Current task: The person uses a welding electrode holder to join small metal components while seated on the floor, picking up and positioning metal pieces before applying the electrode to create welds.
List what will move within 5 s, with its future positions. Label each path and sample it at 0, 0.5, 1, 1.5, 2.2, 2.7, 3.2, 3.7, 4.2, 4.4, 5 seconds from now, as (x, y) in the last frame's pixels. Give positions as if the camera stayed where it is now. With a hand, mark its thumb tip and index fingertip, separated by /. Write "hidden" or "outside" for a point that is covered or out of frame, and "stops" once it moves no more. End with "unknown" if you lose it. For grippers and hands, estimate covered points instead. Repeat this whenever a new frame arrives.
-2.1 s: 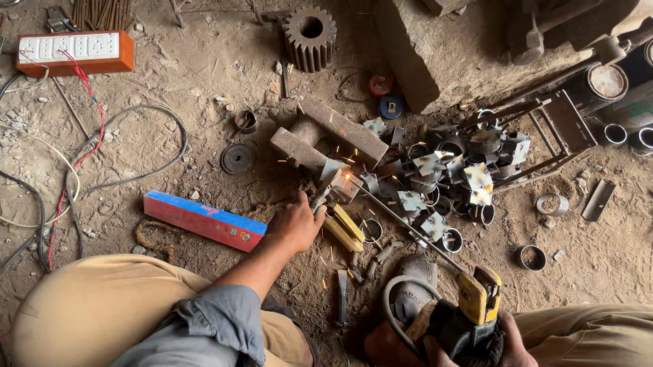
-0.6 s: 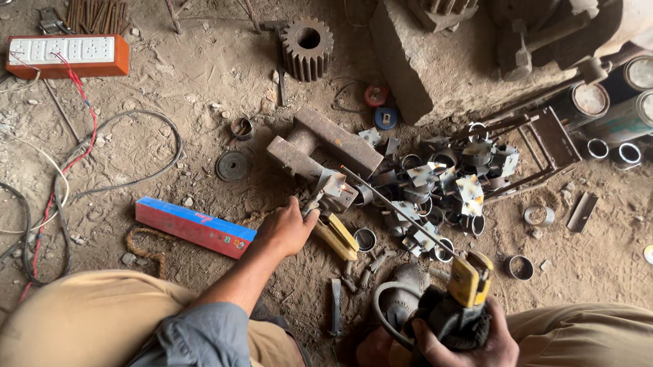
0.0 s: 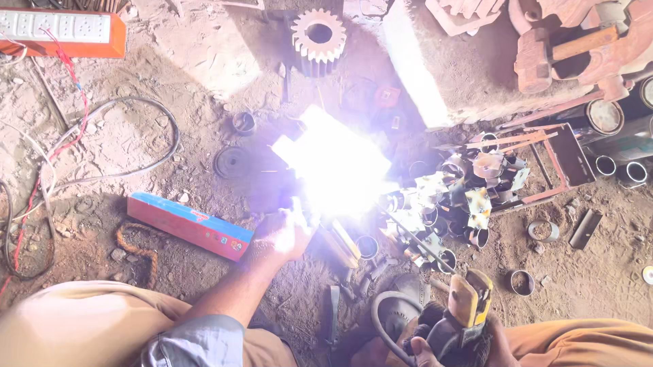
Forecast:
yellow and black electrode holder with welding rod: (466, 311) (471, 311) (469, 313) (474, 317) (470, 316) (477, 318) (470, 316) (486, 321) (474, 321) (464, 317) (464, 318)
left hand: (301, 231)/(310, 206) (316, 214)/(293, 209) (317, 216)/(295, 211) (317, 216)/(295, 209) (319, 214)/(295, 211) (317, 216)/(297, 212) (319, 216)/(296, 210) (320, 216)/(298, 209) (322, 221)/(299, 214) stops
right hand: (427, 338)/(462, 296) (432, 337)/(463, 301) (424, 342)/(462, 304) (426, 343)/(471, 301) (434, 343)/(459, 308) (427, 344)/(472, 303) (426, 344)/(463, 304) (430, 340)/(480, 303) (425, 343)/(471, 300) (417, 342)/(463, 300) (418, 342)/(464, 297)

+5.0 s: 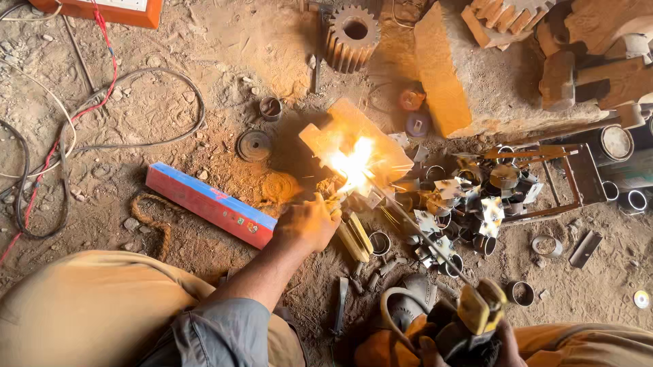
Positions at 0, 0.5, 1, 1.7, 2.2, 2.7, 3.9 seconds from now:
yellow and black electrode holder with welding rod: (476, 319) (471, 317) (476, 318) (468, 314) (470, 314) (472, 313) (489, 323)
right hand: (429, 339)/(476, 299) (426, 336)/(472, 302) (435, 340)/(480, 300) (422, 339)/(473, 298) (429, 338)/(474, 302) (426, 337)/(475, 297) (439, 342)/(487, 307)

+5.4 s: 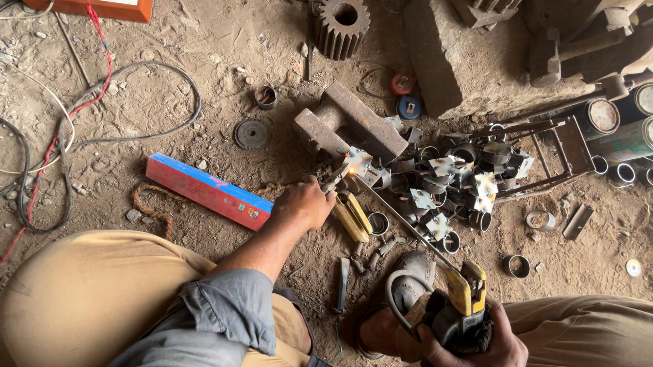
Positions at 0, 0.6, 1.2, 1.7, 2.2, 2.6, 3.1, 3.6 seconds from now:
yellow and black electrode holder with welding rod: (464, 302) (486, 306) (460, 302) (463, 300) (488, 302) (497, 298) (514, 304) (553, 321)
metal pliers: (333, 180) (332, 181) (332, 182) (330, 182) (332, 179) (327, 181) (259, 176) (355, 171)
left hand: (331, 193)/(310, 188) (331, 193)/(310, 185) (329, 194)/(308, 188) (330, 194)/(309, 187) (330, 191)/(309, 187) (324, 191)/(303, 192) (265, 170)/(274, 199) (357, 170)/(352, 191)
right hand: (428, 333)/(466, 291) (437, 326)/(481, 289) (425, 330)/(465, 286) (426, 329)/(458, 288) (436, 324)/(481, 289) (443, 325)/(484, 289) (453, 330)/(494, 295) (486, 330)/(522, 308)

